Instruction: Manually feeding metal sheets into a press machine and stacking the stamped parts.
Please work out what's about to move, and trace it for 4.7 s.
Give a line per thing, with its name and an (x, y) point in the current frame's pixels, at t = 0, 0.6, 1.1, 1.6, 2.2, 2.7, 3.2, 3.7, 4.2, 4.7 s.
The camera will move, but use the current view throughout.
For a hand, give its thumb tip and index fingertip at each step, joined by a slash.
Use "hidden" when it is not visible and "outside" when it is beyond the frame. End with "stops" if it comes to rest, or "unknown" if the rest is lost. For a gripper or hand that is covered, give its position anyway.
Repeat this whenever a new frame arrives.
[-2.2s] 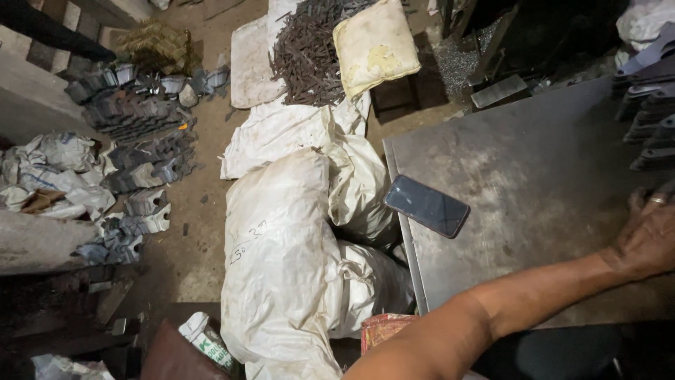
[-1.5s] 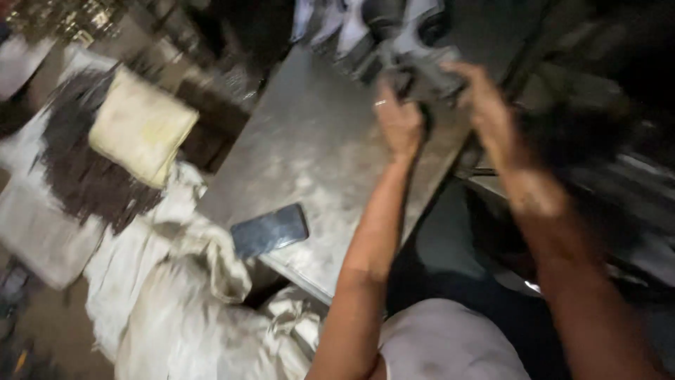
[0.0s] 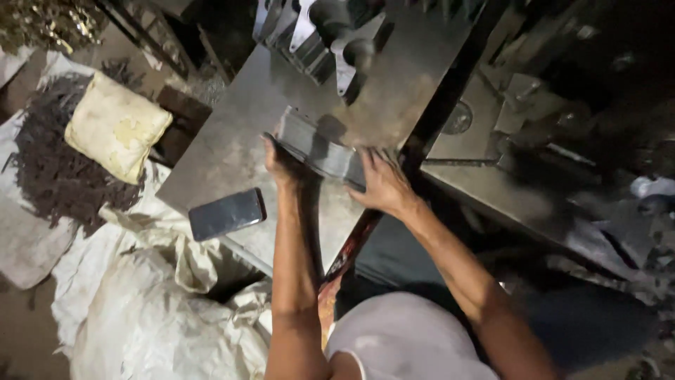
stack of forked metal plates: (322, 151) (322, 150) (320, 153) (318, 145) (320, 151) (321, 150) (417, 185) (473, 140) (463, 137) (463, 118)
left hand: (263, 131)/(292, 110) (273, 139)/(290, 99) (274, 137)/(287, 107) (259, 125)/(278, 96) (267, 124)/(286, 114) (258, 125)/(279, 112) (427, 98)/(417, 111) (485, 103)/(458, 92) (453, 133)/(449, 120) (454, 109)/(451, 101)
right hand: (348, 185)/(363, 139) (327, 186)/(360, 134) (333, 188)/(365, 131) (342, 186)/(361, 134) (345, 188)/(356, 138) (346, 189)/(362, 144) (407, 216)/(432, 187) (439, 191)/(448, 192) (447, 184)/(443, 180) (469, 188)/(456, 180)

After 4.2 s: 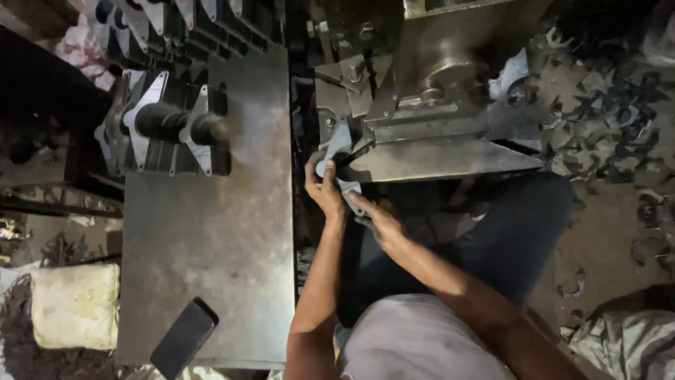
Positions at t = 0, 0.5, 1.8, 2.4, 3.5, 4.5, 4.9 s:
stack of forked metal plates: (337, 160) (331, 146) (296, 148) stops
forked metal plate: hidden hidden (386, 161) (404, 146) (393, 136) (384, 158) (409, 145)
left hand: (331, 161)/(323, 152) (322, 141)/(317, 136) (368, 152)/(362, 154) (383, 160)/(362, 141) (374, 181)/(369, 169) (365, 153)/(365, 155) (373, 166)/(376, 161)
right hand: (356, 199)/(356, 196) (374, 191)/(364, 190) (415, 178)/(394, 188) (427, 170)/(420, 185) (413, 154)/(406, 171) (419, 173)/(411, 161) (405, 169)/(404, 147)

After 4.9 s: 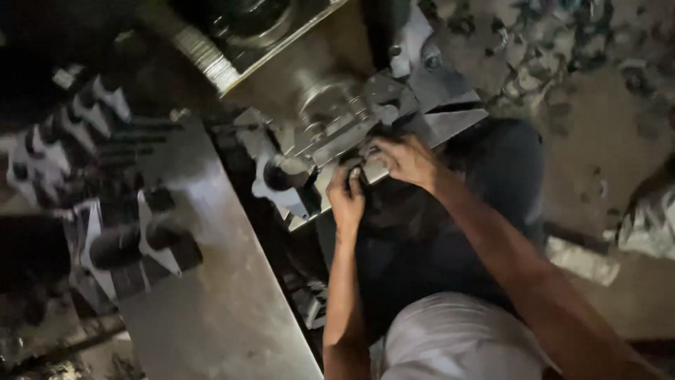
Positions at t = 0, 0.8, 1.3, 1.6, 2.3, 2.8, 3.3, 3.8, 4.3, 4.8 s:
forked metal plate: (378, 132) (374, 130) (357, 120) (350, 129) (345, 139) hidden hidden hidden hidden hidden
forked metal plate: hidden hidden hidden hidden hidden (263, 178) (271, 182) (343, 174) (332, 164) (358, 160)
left hand: (354, 167)/(354, 162) (370, 176)/(365, 169) (358, 143)/(344, 132) (336, 170)/(324, 164) (325, 172)/(317, 167) (248, 198)/(254, 203) (251, 193)/(254, 196) (334, 179)/(338, 185) (342, 187)/(345, 185) (348, 188)/(332, 182)
right hand: (384, 156)/(374, 136) (372, 145)/(378, 106) (381, 145)/(386, 119) (389, 140)/(381, 126) (380, 139)/(385, 127) (454, 95)/(453, 93) (378, 185)/(377, 194) (372, 192)/(369, 206) (360, 173)/(365, 182) (380, 140)/(369, 158)

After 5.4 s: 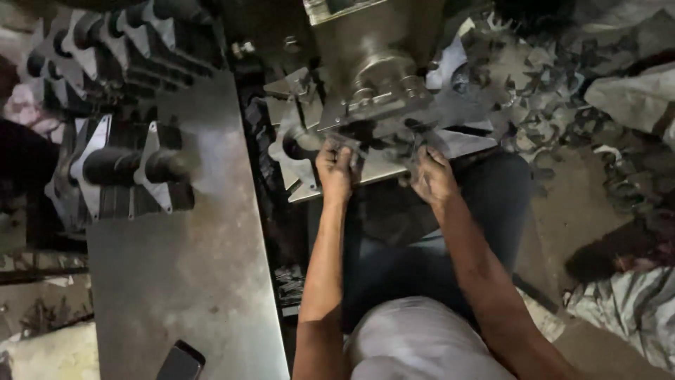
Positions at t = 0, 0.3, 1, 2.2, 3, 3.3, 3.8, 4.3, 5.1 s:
forked metal plate: (382, 146) (384, 135) (404, 133) (382, 129) (375, 131) (372, 129) hidden hidden hidden
forked metal plate: hidden hidden hidden hidden hidden (282, 136) (273, 139) (356, 161) (362, 149)
left hand: (352, 144)/(350, 137) (372, 145)/(372, 141) (380, 161)/(378, 155) (355, 149)/(349, 148) (332, 154)/(317, 140) (261, 153)/(258, 156) (254, 162)/(249, 163) (351, 169)/(344, 172) (365, 185)/(357, 179)
right hand: (421, 149)/(414, 149) (391, 169)/(382, 166) (393, 157)/(392, 136) (412, 137)/(408, 122) (401, 136)/(413, 121) (411, 137)/(416, 131) (409, 176)/(401, 179) (390, 187)/(378, 191) (393, 162)/(384, 162)

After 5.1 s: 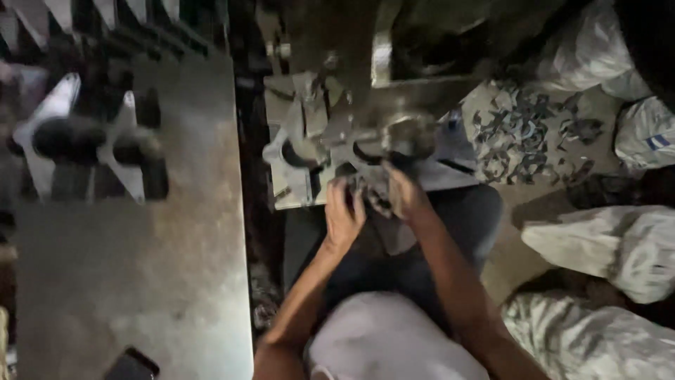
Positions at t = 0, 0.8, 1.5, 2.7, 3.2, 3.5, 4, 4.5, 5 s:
forked metal plate: (361, 153) (362, 146) (378, 146) (367, 127) (372, 133) (372, 135) (377, 135) (370, 124) (369, 131)
left hand: (358, 189)/(351, 181) (352, 155)/(355, 148) (369, 174)/(370, 168) (355, 158)/(333, 141) (357, 164)/(339, 155) (358, 163)/(340, 153) (359, 162)/(343, 148) (339, 152)/(338, 142) (338, 148)/(340, 140)
right hand: (390, 170)/(380, 170) (370, 176)/(366, 165) (362, 177)/(365, 151) (380, 172)/(380, 149) (378, 167)/(392, 145) (378, 166)/(395, 145) (385, 166)/(397, 149) (394, 145)/(399, 132) (398, 144)/(401, 134)

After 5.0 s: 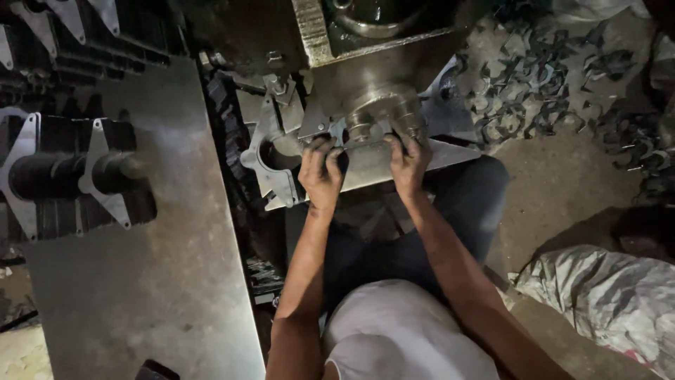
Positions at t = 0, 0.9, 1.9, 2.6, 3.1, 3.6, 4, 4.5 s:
forked metal plate: (361, 127) (446, 84) hidden hidden hidden hidden hidden hidden
forked metal plate: hidden (268, 135) (330, 147) (360, 139) (365, 130) (364, 133) (366, 123) (346, 122)
left hand: (331, 149)/(332, 141) (241, 139)/(245, 147) (327, 167)/(332, 168) (327, 154)/(328, 138) (340, 156)/(340, 147) (351, 165)/(351, 159) (358, 140)/(365, 121) (327, 157)/(313, 145)
right hand: (392, 134)/(394, 124) (469, 115)/(470, 120) (357, 160)/(358, 177) (383, 144)/(373, 145) (362, 161)/(354, 145) (361, 154)/(365, 131) (374, 151)/(381, 137) (373, 145)/(374, 128)

